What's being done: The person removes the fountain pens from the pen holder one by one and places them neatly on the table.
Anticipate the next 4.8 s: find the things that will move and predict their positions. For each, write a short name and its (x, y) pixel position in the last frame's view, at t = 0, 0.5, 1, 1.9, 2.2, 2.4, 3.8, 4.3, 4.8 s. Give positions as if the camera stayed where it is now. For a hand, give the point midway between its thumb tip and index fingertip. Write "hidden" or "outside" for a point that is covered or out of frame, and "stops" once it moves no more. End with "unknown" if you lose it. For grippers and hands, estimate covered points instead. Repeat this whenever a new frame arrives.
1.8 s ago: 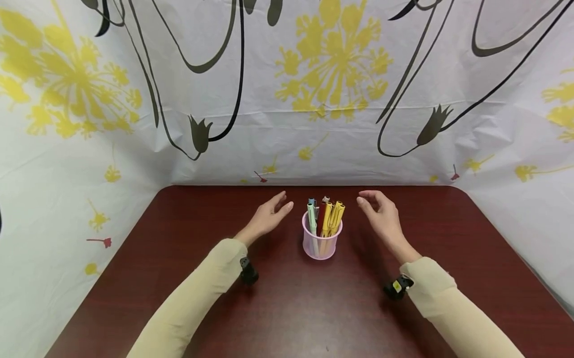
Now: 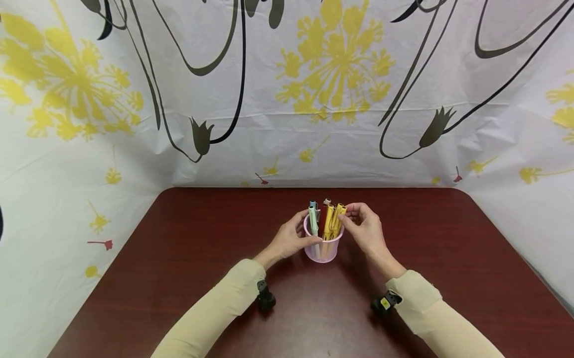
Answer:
yellow fountain pen: (335, 228) (342, 218) (367, 198) (378, 217) (378, 222) (377, 226) (374, 232) stops
right hand: (348, 213) (358, 199) (389, 177) (389, 194) (388, 198) (386, 202) (379, 211) stops

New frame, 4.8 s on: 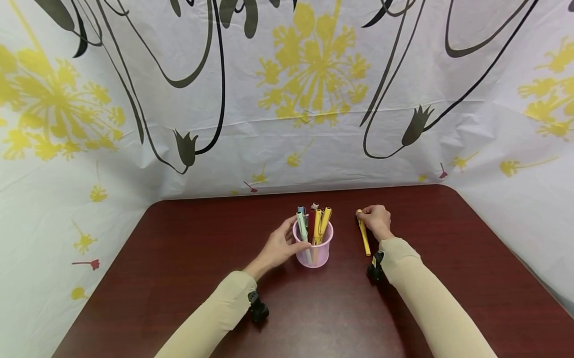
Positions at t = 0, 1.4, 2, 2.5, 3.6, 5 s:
right hand: (365, 214) (365, 215) (366, 215) (366, 215) (371, 206) (313, 213)

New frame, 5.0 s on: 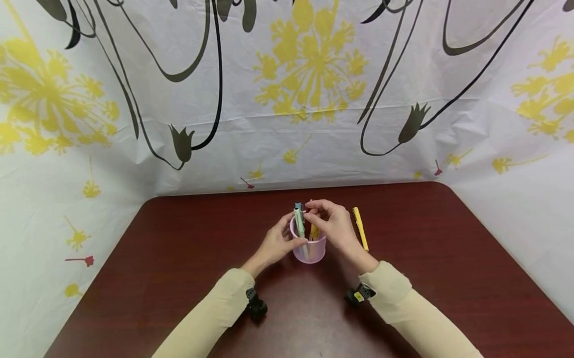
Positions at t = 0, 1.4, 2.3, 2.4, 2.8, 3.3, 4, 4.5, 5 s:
mint green fountain pen: (301, 231) (294, 227) (293, 226) (293, 226) (293, 227) (302, 229) (328, 202) (359, 197) (380, 212)
right hand: (311, 210) (295, 216) (295, 222) (295, 222) (295, 222) (301, 213) (340, 179) (371, 173) (386, 186)

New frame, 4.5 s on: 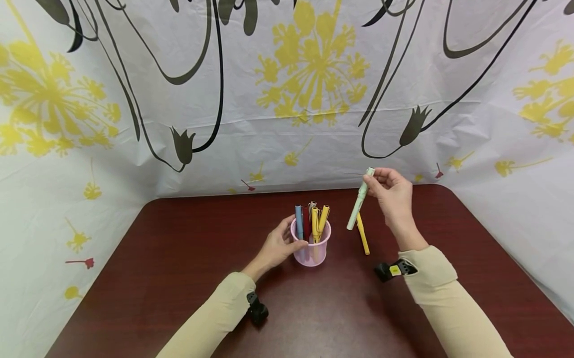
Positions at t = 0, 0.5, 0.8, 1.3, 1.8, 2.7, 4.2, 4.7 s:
mint green fountain pen: (360, 200) (381, 214) (383, 223) (381, 228) (381, 231) stops
right hand: (372, 175) (387, 188) (386, 199) (384, 206) (380, 212) (375, 214) (378, 210) (369, 200)

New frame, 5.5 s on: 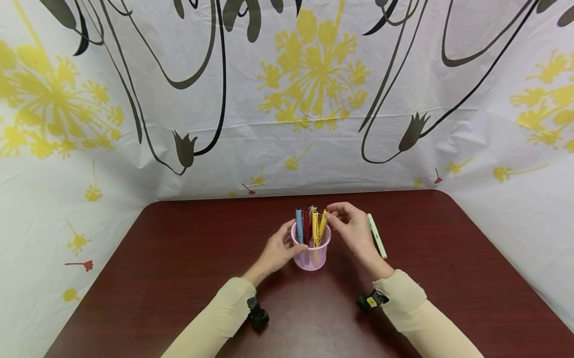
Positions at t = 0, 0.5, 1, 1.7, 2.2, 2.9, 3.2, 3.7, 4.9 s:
yellow fountain pen: (315, 234) (315, 234) (311, 235) (311, 237) (313, 238) (314, 234) (318, 229) (323, 223) (381, 215)
right hand: (332, 211) (321, 216) (318, 217) (314, 222) (317, 225) (322, 221) (327, 216) (334, 208) (387, 192)

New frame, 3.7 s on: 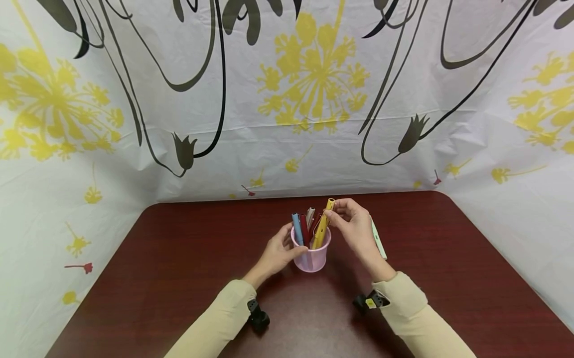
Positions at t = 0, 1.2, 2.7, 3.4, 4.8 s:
yellow fountain pen: (323, 225) (380, 217) (394, 237) stops
right hand: (334, 210) (386, 194) (392, 219) stops

